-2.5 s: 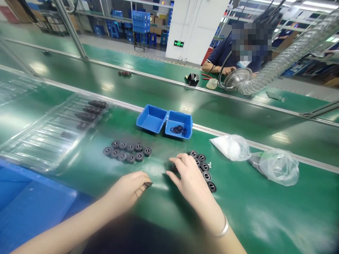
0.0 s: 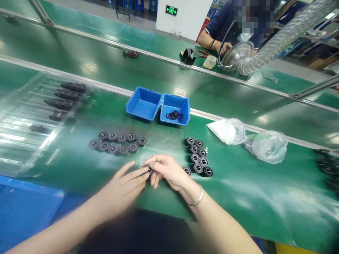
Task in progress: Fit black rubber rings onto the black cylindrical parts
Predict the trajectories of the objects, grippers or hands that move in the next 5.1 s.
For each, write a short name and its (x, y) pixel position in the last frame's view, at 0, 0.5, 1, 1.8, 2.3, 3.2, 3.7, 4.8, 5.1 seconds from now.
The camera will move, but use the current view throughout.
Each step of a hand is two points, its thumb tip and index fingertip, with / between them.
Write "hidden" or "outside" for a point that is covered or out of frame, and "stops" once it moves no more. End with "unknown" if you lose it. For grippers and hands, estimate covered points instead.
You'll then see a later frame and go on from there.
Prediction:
black cylindrical part: (150, 169) (146, 165) (148, 165) (148, 166) (149, 167) (147, 165) (148, 165) (147, 161) (141, 154)
left hand: (140, 187)/(149, 185) (140, 187)/(147, 184) (142, 186)/(150, 185) (140, 187)/(147, 184) (141, 187)/(148, 186) (130, 175)/(139, 174) (128, 168)/(135, 169) (127, 167)/(134, 168) (122, 168)/(133, 168)
right hand: (148, 163)/(146, 165) (150, 166)/(143, 159) (151, 164)/(141, 159) (151, 165)/(141, 160) (150, 157)/(143, 161) (149, 160)/(145, 160) (150, 160)/(145, 161) (150, 158)/(147, 155) (148, 155)/(148, 147)

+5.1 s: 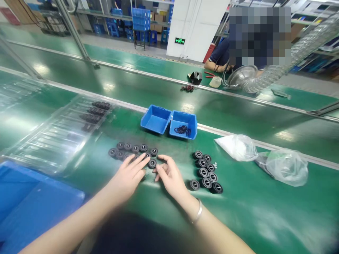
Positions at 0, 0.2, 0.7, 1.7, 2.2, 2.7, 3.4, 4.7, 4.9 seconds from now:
black cylindrical part: (152, 164) (151, 163) (153, 164) (156, 165) (159, 166) (159, 171) (116, 160) stops
black cylindrical part: (194, 185) (194, 185) (194, 185) (194, 185) (194, 185) (194, 185) (194, 185) (153, 180) (152, 176)
bunch of black rubber rings: hidden (116, 168) hidden hidden hidden (138, 182) (108, 181) (145, 188) (141, 187)
left hand: (135, 176)/(144, 177) (116, 166)/(123, 166) (112, 165)/(115, 169) (125, 166)/(132, 168) (125, 166)/(133, 168) (133, 178)/(139, 182) (107, 181)/(110, 184) (145, 185)/(153, 183) (139, 184)/(148, 183)
right hand: (158, 165)/(158, 158) (160, 168)/(161, 155) (138, 168)/(139, 147) (149, 168)/(152, 146) (153, 169)/(155, 148) (160, 176)/(158, 160) (125, 175)/(122, 161) (150, 185)/(154, 190) (153, 180)/(157, 185)

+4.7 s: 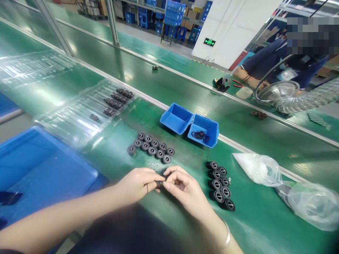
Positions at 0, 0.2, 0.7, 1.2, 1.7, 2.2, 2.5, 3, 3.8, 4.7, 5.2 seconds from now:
left hand: (159, 181)/(166, 182) (153, 179)/(161, 181) (154, 186)/(163, 184) (152, 188)/(162, 186) (151, 189)/(162, 188) (148, 188)/(160, 187) (150, 188)/(162, 188) (153, 197)/(164, 196) (157, 196)/(164, 194) (154, 199)/(159, 197) (155, 200)/(159, 198)
right hand: (165, 183)/(167, 189) (168, 180)/(171, 186) (172, 171)/(174, 177) (171, 170)/(174, 175) (170, 171)/(171, 177) (170, 170)/(171, 175) (169, 170)/(170, 175) (166, 172)/(167, 176) (171, 176)/(164, 171) (174, 171)/(168, 170) (170, 173)/(165, 175)

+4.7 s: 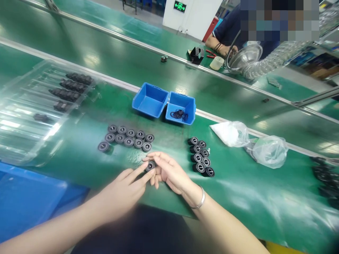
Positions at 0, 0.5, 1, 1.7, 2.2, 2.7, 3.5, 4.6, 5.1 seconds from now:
black cylindrical part: (150, 166) (149, 166) (149, 166) (127, 153) (122, 158) (117, 155) (117, 154) hidden (115, 149)
left hand: (140, 190)/(146, 185) (139, 191)/(144, 187) (138, 192)/(144, 186) (113, 177)/(122, 170) (98, 166)/(107, 162) (107, 155)/(115, 156) (79, 151)/(88, 147) (90, 170)/(100, 165) (95, 174)/(103, 174)
right hand: (154, 158)/(149, 158) (150, 161)/(146, 164) (149, 165)/(145, 163) (139, 168)/(131, 158) (123, 162)/(115, 153) (118, 154)/(117, 143) (115, 158)/(116, 142) (102, 168)/(98, 150) (119, 167)/(115, 163)

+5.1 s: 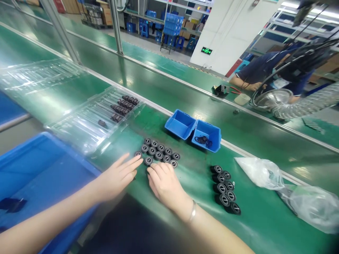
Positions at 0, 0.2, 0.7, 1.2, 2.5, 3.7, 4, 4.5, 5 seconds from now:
black cylindrical part: (219, 179) (219, 179) (216, 187) (187, 183) (172, 177) (172, 186) stops
left hand: (130, 176)/(135, 178) (133, 173)/(140, 175) (146, 188)/(151, 186) (162, 187)/(166, 191) (162, 187)/(170, 186) (159, 199)/(174, 203) (167, 206)/(175, 204) (163, 207)/(170, 202) (163, 207)/(166, 204)
right hand: (150, 176)/(147, 171) (153, 176)/(149, 171) (215, 184)/(218, 176) (191, 190)/(187, 181) (176, 172)/(178, 178) (181, 187)/(172, 179) (180, 181)/(169, 179) (179, 183)/(170, 180) (176, 185)/(169, 181)

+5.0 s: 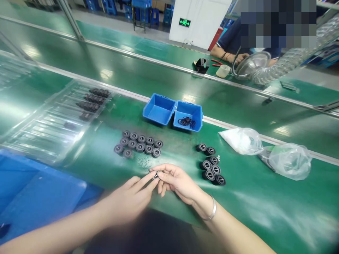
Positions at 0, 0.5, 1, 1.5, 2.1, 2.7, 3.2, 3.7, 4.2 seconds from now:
black cylindrical part: (156, 175) (137, 156) stops
black cylindrical part: (202, 147) (202, 147) (202, 147) (187, 157) (166, 170) (159, 172) (161, 172) stops
bunch of black rubber rings: hidden hidden hidden hidden (147, 175) (149, 177) (149, 185) hidden hidden
left hand: (147, 197)/(152, 193) (130, 175)/(137, 172) (130, 167)/(136, 166) (131, 175)/(138, 175) (145, 174)/(151, 174) (151, 174)/(158, 173) (146, 180)/(155, 177) (149, 191)/(160, 187) (149, 192)/(160, 187)
right hand: (157, 173)/(152, 171) (160, 170)/(155, 169) (146, 162)/(140, 151) (175, 149)/(174, 138) (162, 174)/(163, 163) (156, 177)/(159, 180) (164, 169)/(167, 174) (163, 168)/(167, 171) (161, 166)/(159, 169)

